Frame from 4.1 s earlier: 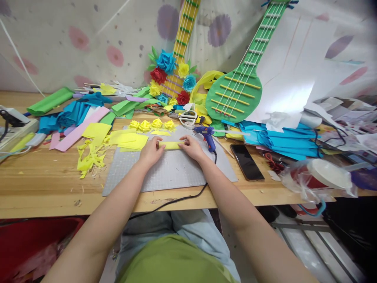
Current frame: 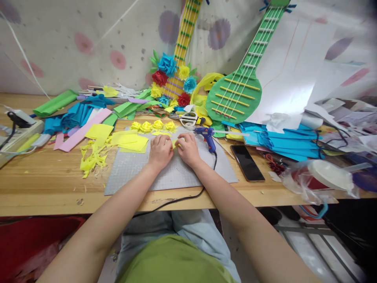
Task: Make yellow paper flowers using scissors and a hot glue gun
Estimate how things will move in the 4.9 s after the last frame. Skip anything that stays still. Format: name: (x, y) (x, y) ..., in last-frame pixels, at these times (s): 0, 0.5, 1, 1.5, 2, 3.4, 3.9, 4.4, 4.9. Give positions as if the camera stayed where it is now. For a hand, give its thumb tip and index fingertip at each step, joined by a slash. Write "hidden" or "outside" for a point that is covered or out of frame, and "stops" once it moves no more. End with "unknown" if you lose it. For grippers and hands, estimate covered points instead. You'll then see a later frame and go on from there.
right hand: (179, 146)/(175, 145) (181, 147)/(177, 149) (176, 151)/(177, 152) (177, 150)/(179, 152) (177, 151)/(179, 151) (183, 150)/(179, 146) (179, 150)/(178, 146) (185, 146)/(181, 141) (180, 150)/(177, 148)

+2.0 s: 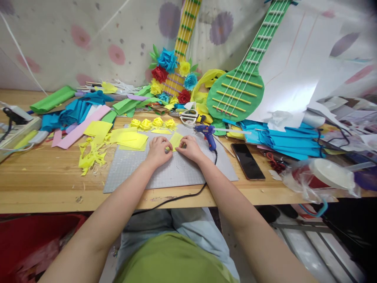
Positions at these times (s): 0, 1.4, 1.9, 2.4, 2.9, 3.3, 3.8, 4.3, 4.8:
left hand: (170, 152)/(172, 151) (173, 150)/(173, 150) (168, 150)/(172, 147) (168, 145)/(169, 145) (172, 148)/(173, 149) (172, 148)/(172, 148) (173, 147)/(173, 149) stops
right hand: (177, 149)/(179, 149) (183, 148)/(179, 144) (179, 148)/(178, 144) (185, 143)/(181, 139) (180, 148)/(177, 146) (179, 149)/(177, 148) (183, 147)/(178, 145) (179, 147)/(178, 147) (177, 145)/(178, 147)

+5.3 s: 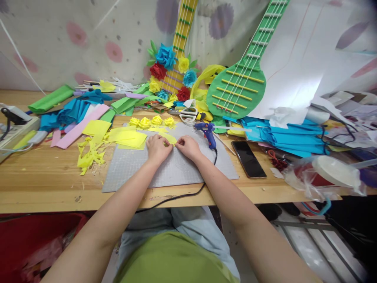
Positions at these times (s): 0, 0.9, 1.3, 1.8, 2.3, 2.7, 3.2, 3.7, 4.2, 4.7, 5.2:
left hand: (171, 144)/(169, 146) (171, 144)/(171, 144) (173, 145)/(171, 144) (174, 145)/(171, 144) (172, 145)/(171, 144) (154, 145)/(162, 139) (166, 143)/(164, 140) (173, 147)/(170, 142) (171, 145)/(170, 141) (168, 144)/(171, 145) (166, 145)/(167, 146)
right hand: (177, 145)/(177, 146) (178, 144)/(178, 146) (179, 137)/(178, 144) (180, 143)/(178, 142) (179, 143)/(178, 140) (181, 141)/(178, 140) (179, 146)/(174, 141) (183, 143)/(176, 139) (180, 141)/(173, 138) (175, 145)/(173, 143) (177, 145)/(176, 146)

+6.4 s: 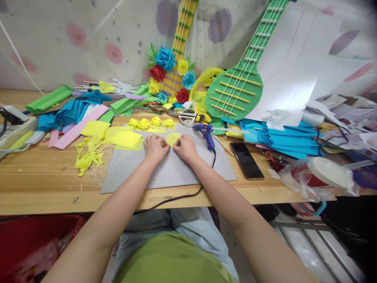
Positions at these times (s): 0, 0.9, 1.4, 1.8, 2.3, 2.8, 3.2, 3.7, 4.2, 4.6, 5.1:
left hand: (169, 145)/(167, 146) (163, 146)/(169, 144) (167, 145)/(168, 145) (172, 153)/(176, 151) (168, 148)/(171, 147) (172, 144)/(170, 146) (171, 144)/(168, 146) (171, 144)/(168, 145) (172, 144)/(169, 146) (168, 144)/(166, 141) (162, 146)/(167, 142)
right hand: (175, 144)/(176, 146) (178, 144)/(176, 141) (182, 144)/(177, 144) (184, 144)/(178, 146) (183, 145)/(177, 147) (179, 144)/(177, 146) (177, 145)/(177, 146) stops

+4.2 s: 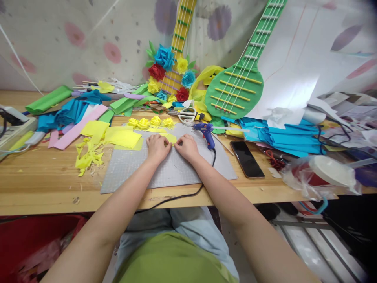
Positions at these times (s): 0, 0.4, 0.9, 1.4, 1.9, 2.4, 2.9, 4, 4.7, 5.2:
left hand: (171, 143)/(168, 145) (168, 144)/(165, 140) (162, 146)/(166, 142) (170, 150)/(174, 150) (158, 145)/(162, 136) (161, 145)/(164, 135) (163, 147)/(166, 140) (164, 144)/(162, 138) (164, 144)/(164, 139) (169, 143)/(167, 144)

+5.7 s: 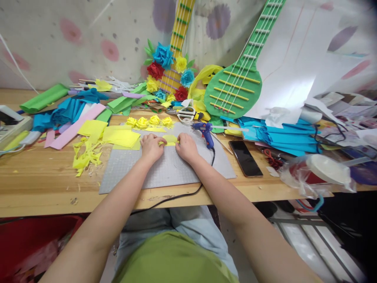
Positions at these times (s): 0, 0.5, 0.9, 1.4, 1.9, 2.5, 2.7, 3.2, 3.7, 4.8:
small folded yellow paper piece: (170, 140) (169, 141) (173, 141) (166, 145) (168, 148) (170, 140) stops
left hand: (163, 144)/(166, 143) (155, 141)/(161, 137) (172, 136)/(176, 136) (169, 138)/(173, 138) (169, 139)/(172, 138) (163, 138)/(162, 135) (161, 145)/(164, 138) (163, 146)/(165, 141) (164, 143)/(162, 136) (164, 142)/(162, 138)
right hand: (178, 143)/(177, 140) (182, 142)/(179, 140) (189, 138)/(188, 135) (188, 138)/(188, 134) (189, 137)/(188, 134) (178, 143)/(173, 140) (179, 141)/(173, 139) (179, 146)/(175, 140) (176, 144)/(176, 138) (179, 143)/(178, 137)

